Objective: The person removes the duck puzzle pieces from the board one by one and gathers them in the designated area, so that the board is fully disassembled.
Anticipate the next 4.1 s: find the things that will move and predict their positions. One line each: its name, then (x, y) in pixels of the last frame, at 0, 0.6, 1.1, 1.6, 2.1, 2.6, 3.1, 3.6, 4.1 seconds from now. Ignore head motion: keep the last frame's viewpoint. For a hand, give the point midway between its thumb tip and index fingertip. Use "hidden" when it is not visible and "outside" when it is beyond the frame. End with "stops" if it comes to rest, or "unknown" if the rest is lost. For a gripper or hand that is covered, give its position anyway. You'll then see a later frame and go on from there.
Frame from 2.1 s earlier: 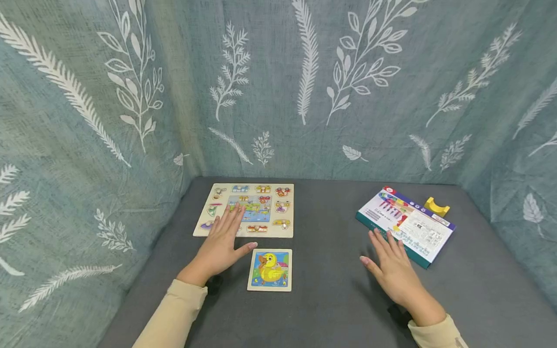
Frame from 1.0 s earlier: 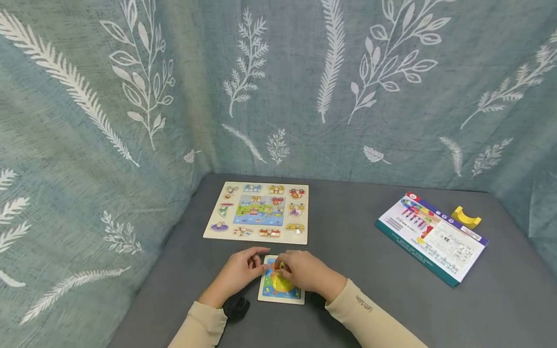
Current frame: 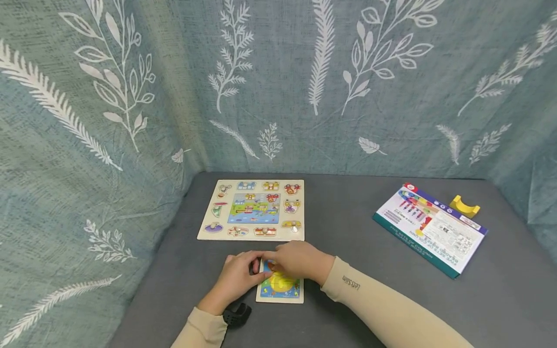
blue puzzle piece with orange beak: (269, 266) (269, 266) (269, 263) (270, 266) (297, 243) (326, 243) (333, 247) (333, 249) hidden
right hand: (257, 261) (255, 261) (257, 262) (257, 264) (287, 241) (314, 238) (323, 242) (321, 245) (305, 240)

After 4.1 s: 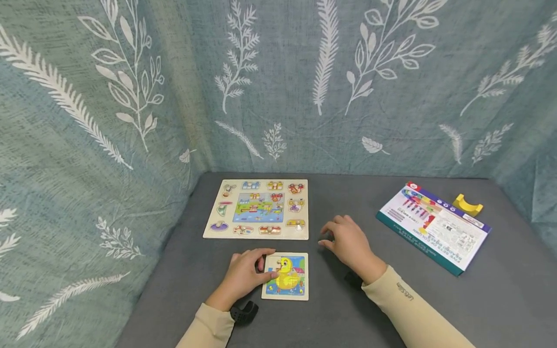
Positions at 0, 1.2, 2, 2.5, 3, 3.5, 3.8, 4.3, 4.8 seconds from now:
yellow duck head puzzle piece: (286, 263) (283, 259) (284, 260) (285, 259) (287, 254) (321, 243) (342, 240) (359, 245) (359, 248)
right hand: (309, 239) (269, 260) (267, 264) (269, 261) (271, 254) (302, 242) (324, 240) (340, 246) (341, 247)

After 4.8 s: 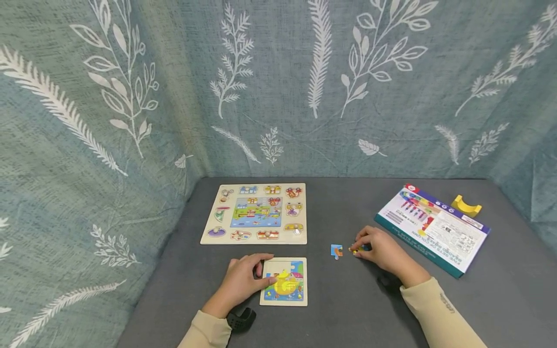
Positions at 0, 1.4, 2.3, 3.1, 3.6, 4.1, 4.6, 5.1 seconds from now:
right hand: (339, 250) (294, 254) (273, 273) stops

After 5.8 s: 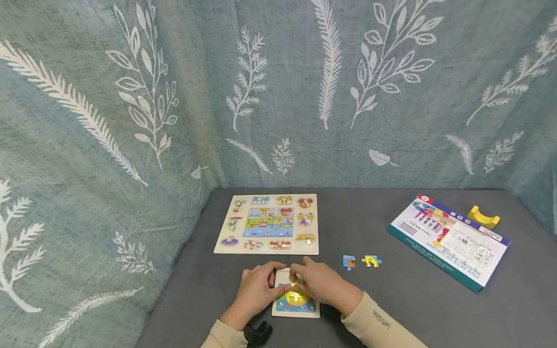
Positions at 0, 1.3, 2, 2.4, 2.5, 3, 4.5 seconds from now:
blue and green corner puzzle piece: hidden hidden (306, 278) (305, 276) (305, 277) (306, 275) (344, 245)
right hand: (282, 284) (284, 280) (290, 275) (288, 279) (287, 279) (289, 278) (324, 248)

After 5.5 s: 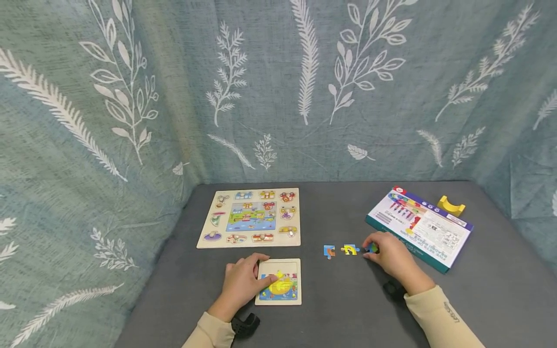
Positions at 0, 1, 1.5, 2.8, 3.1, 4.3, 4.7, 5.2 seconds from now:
blue, green and yellow edge puzzle piece: hidden hidden (268, 280) (267, 279) (267, 278) (306, 253) (327, 264) (333, 269)
right hand: (349, 250) (353, 247) (352, 245) (256, 277) (256, 277) (295, 251) (319, 260) (320, 270)

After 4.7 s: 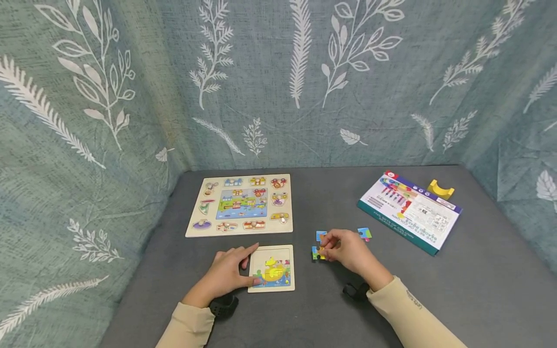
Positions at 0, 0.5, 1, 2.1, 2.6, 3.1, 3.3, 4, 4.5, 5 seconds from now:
yellow duck body puzzle piece: (272, 268) (272, 268) (272, 268) (272, 268) (272, 268) (270, 266) (270, 263) (305, 251) (334, 247) (343, 258)
right hand: (311, 248) (312, 258) (310, 261) (259, 259) (255, 268) (255, 268) (255, 265) (293, 248) (323, 246) (330, 255)

